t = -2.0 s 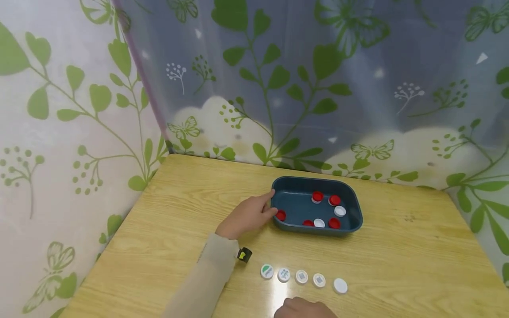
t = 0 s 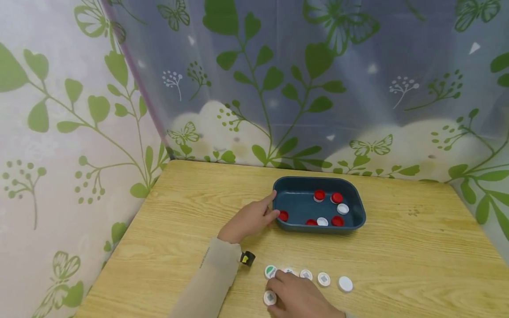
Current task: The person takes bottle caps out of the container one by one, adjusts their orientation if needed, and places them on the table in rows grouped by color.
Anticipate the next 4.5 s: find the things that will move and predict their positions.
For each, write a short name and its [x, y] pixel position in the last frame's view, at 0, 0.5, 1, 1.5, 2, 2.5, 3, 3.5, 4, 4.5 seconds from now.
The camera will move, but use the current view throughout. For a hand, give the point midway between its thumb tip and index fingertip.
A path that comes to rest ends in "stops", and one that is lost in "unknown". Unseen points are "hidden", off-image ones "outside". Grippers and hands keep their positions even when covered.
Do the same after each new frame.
white bottle cap with gray code: hidden hidden hidden hidden hidden [325, 203] [322, 201] [325, 201] [324, 215] [330, 220]
red bottle cap: [336, 198] [336, 198] [336, 198] [336, 198] [332, 201] [328, 204] [326, 200] [330, 203] hidden hidden
right hand: [267, 296] [265, 294] [308, 219] [331, 200] [330, 199] [319, 200] [318, 201] [319, 201] [321, 209] [320, 212]

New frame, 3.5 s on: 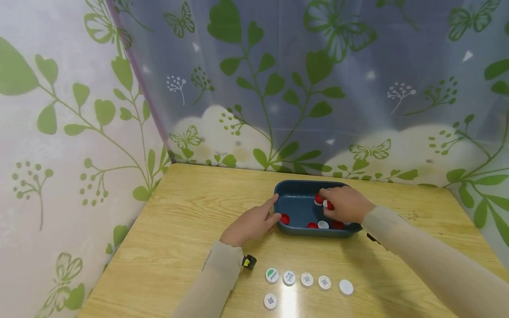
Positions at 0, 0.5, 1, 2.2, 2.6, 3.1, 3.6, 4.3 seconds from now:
white bottle cap with gray code: [325, 204] [324, 217] [330, 223] hidden [297, 317] [294, 305] [290, 300] [295, 297]
red bottle cap: [330, 206] hidden hidden [341, 221] stops
right hand: [319, 204] [321, 212] [320, 215] [294, 315] [288, 316] [286, 301] [285, 297] [286, 295]

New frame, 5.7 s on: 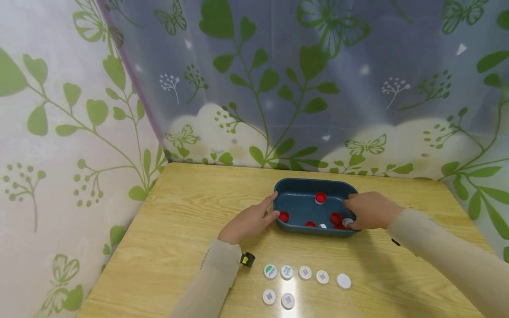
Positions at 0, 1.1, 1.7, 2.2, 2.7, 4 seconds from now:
white bottle cap with red logo: [348, 222] hidden [329, 210] [330, 199] [311, 292] [316, 314]
right hand: [344, 218] [331, 215] [324, 208] [323, 201] [303, 284] [304, 311]

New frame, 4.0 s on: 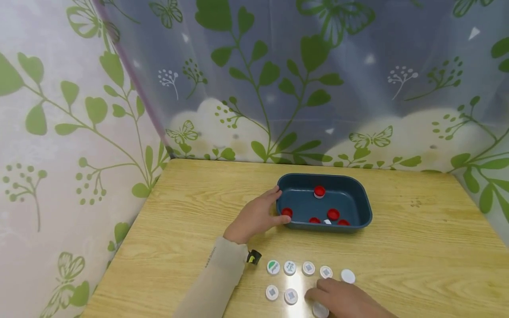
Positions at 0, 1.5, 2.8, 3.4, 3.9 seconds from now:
white bottle cap with red logo: [320, 310] [311, 299] stops
white bottle cap with green lettering: [327, 222] [327, 222] [326, 222] [315, 210] [318, 202]
right hand: [307, 307] [306, 296] [325, 217] [313, 212] [314, 203]

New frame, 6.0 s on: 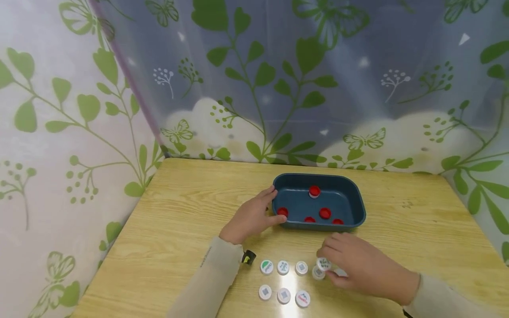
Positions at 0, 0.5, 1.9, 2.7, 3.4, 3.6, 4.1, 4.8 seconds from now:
white bottle cap with green lettering: [324, 263] [332, 303] [323, 299] stops
white bottle cap with gray code: [313, 195] [313, 195] [313, 195] [313, 195] [311, 192] [313, 196] [315, 202] [351, 258]
right hand: [318, 261] [324, 299] [315, 292] [327, 195] [310, 198] [309, 197] [310, 202] [340, 257]

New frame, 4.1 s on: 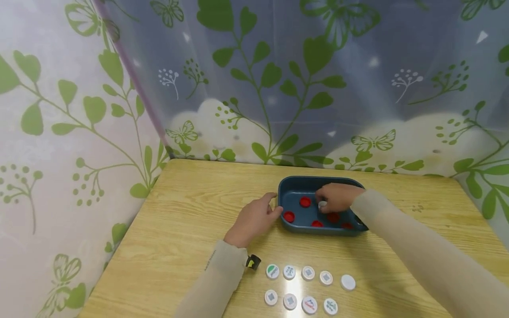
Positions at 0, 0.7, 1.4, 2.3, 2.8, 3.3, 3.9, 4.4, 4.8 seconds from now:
white bottle cap with gray code: [322, 205] [360, 265] [360, 308] [355, 307] stops
left hand: [278, 201] [276, 211] [278, 195] [279, 196] stops
right hand: [317, 204] [348, 263] [348, 301] [345, 302] [346, 301] [343, 302] [342, 302] [347, 257] [334, 197]

